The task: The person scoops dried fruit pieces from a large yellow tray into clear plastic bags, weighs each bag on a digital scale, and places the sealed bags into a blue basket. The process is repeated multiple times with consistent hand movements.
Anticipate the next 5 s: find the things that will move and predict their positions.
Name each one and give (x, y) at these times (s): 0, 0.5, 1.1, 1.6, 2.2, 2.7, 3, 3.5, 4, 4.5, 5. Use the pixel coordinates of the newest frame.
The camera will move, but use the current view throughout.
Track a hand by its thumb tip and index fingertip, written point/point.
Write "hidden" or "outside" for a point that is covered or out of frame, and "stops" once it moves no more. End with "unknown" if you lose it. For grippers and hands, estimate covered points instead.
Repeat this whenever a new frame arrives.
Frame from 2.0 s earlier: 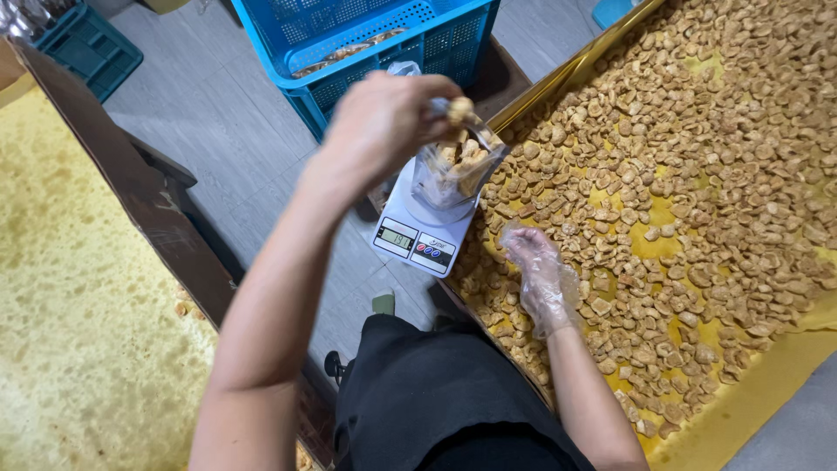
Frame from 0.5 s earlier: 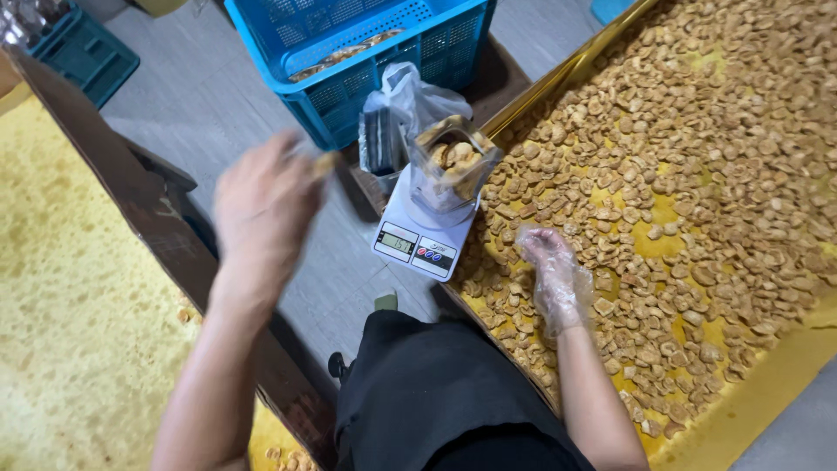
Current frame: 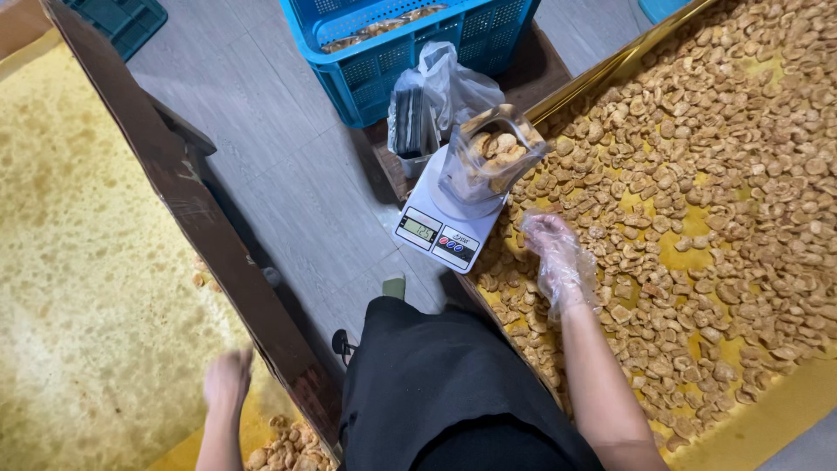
clear plastic pouch: (487, 160) (481, 169) (477, 122) (445, 174) (449, 160) (450, 290) (446, 284) (450, 283) (461, 285) (454, 284) (392, 192)
left hand: (251, 335)/(244, 370) (488, 180)/(489, 164) (475, 62)/(461, 66) (450, 148)/(469, 136) (444, 169)/(426, 140) (452, 230)/(436, 216) (435, 232)/(429, 224) (436, 210)/(449, 173) (446, 217)/(437, 216) (424, 211)/(417, 190) (377, 118)/(401, 126)
right hand: (530, 228)/(529, 221) (528, 261)/(527, 256) (506, 213)/(487, 202) (483, 226)/(473, 204) (481, 222)/(461, 213) (473, 234)/(466, 201) (455, 224)/(451, 198) (479, 211)/(470, 206) (497, 218)/(492, 216) (486, 211)/(478, 211) (450, 116)/(434, 130)

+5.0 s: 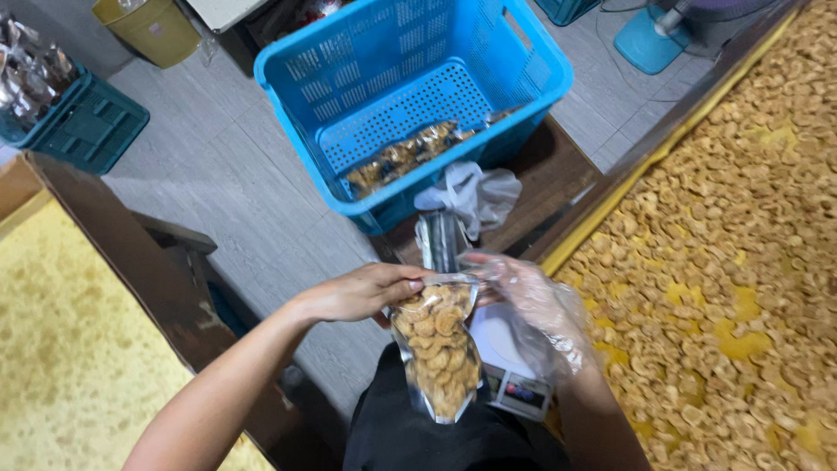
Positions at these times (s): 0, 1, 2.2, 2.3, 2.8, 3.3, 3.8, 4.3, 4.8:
clear plastic pouch: (438, 345) (451, 161) hidden hidden hidden hidden hidden hidden hidden
clear plastic pouch: hidden hidden hidden (425, 250) (373, 248) outside outside outside outside
left hand: (421, 287)/(442, 278) (466, 147)/(465, 128) (425, 243)/(415, 232) (424, 245)/(418, 241) (365, 265)/(363, 252) outside outside outside outside
right hand: (495, 263)/(470, 261) (502, 270)/(509, 267) (497, 249)/(510, 227) (497, 258)/(510, 236) (462, 267)/(457, 253) outside outside outside outside

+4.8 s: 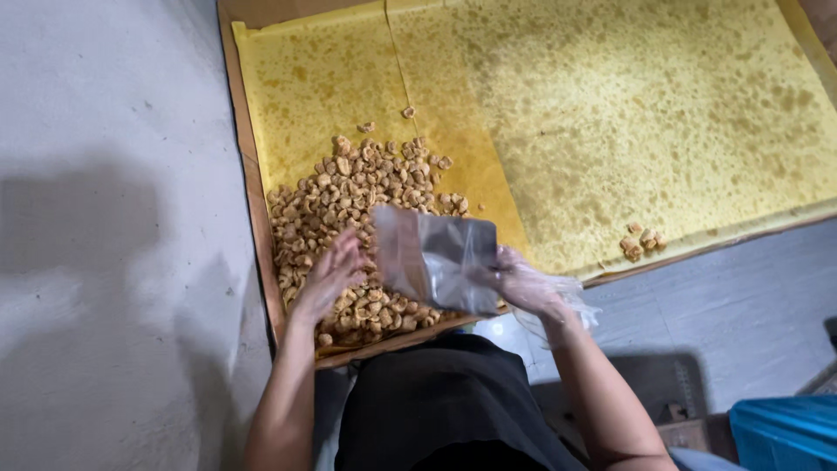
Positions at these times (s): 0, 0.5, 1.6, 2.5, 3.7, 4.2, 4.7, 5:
clear plastic pouch: (437, 260) (447, 238) (416, 201) (316, 242) (374, 213) (374, 205) (352, 240) (352, 245)
left hand: (360, 255)/(353, 228) (394, 236)/(395, 237) (410, 222)/(405, 213) (306, 276)/(303, 232) (381, 231)/(357, 198) (383, 221)/(355, 186) (351, 245)/(333, 217) (349, 266)/(330, 238)
right hand: (471, 270)/(465, 267) (497, 246)/(490, 247) (424, 210)/(415, 197) (353, 234)/(350, 216) (404, 160)/(375, 157) (389, 158)/(371, 149) (446, 134)/(451, 138) (388, 203)/(390, 186)

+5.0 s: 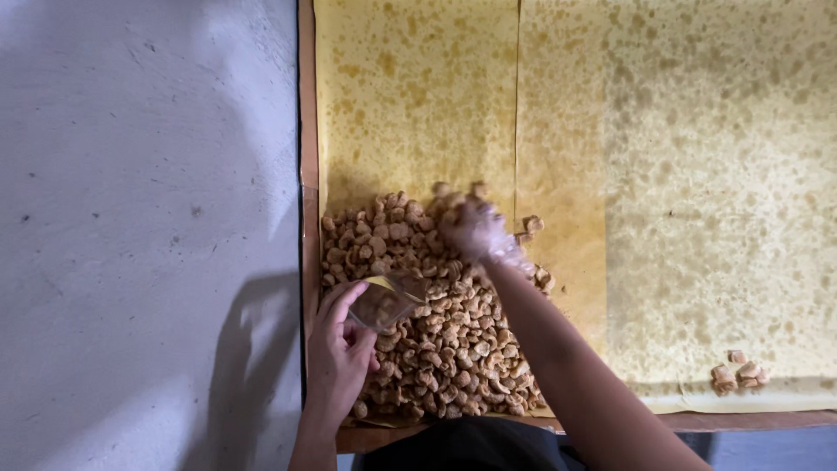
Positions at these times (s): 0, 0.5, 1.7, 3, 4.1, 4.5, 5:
clear plastic pouch: (386, 301) (391, 310) (420, 308) (374, 314) (445, 278) (408, 321) (396, 327)
left hand: (376, 328)/(362, 285) (388, 340)/(370, 282) (413, 323)/(408, 267) (370, 349)/(356, 285) (430, 296)/(431, 254) (400, 337)/(395, 279) (379, 354)/(381, 300)
right hand: (440, 227)/(448, 207) (461, 251)/(458, 230) (529, 180)/(530, 177) (448, 287)/(440, 261) (512, 241)/(505, 222) (548, 235)/(548, 234) (448, 271)/(457, 259)

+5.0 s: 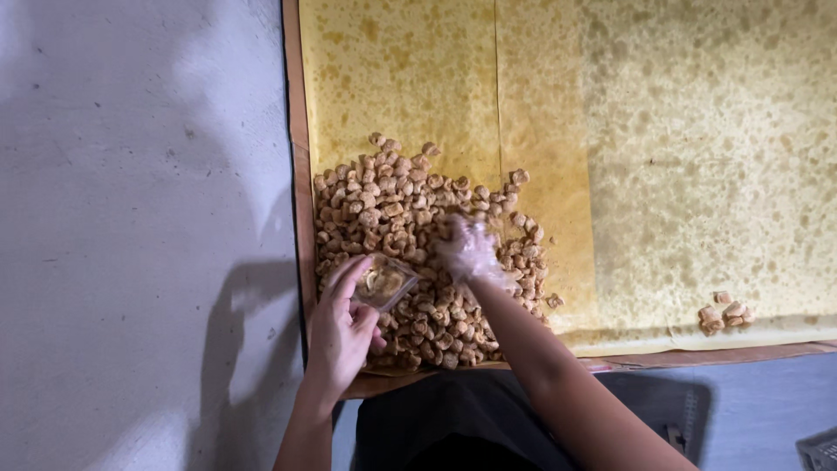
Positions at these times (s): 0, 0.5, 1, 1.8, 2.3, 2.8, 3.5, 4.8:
clear plastic pouch: (383, 283) (393, 272) (438, 238) (391, 269) (393, 271) (433, 244) (449, 244) (419, 254)
left hand: (370, 309)/(367, 259) (392, 298)/(392, 237) (436, 260)/(423, 215) (384, 271)/(382, 231) (382, 296)/(381, 248) (425, 259)/(433, 210) (439, 253)/(449, 204) (403, 267)/(414, 222)
right hand: (434, 236)/(443, 226) (450, 250)/(440, 250) (477, 200)/(466, 193) (526, 191)/(532, 186) (459, 209)/(461, 210) (487, 238)/(481, 223) (553, 233)/(551, 211) (550, 237)/(564, 191)

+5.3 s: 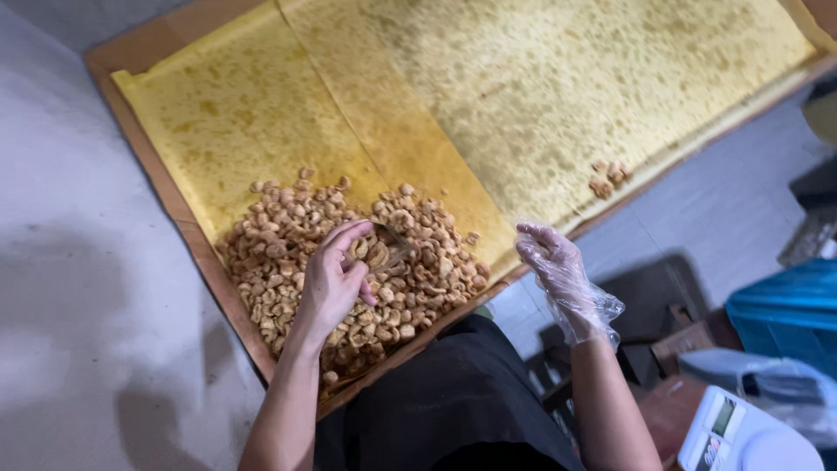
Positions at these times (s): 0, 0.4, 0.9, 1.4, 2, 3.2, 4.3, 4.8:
clear plastic pouch: (378, 250) (551, 302) outside outside outside outside outside outside
left hand: (360, 270)/(368, 228) (530, 301)/(561, 282) outside outside outside outside (581, 245)/(564, 236) outside
right hand: (519, 251)/(521, 234) (645, 359)/(652, 344) outside outside outside outside outside outside

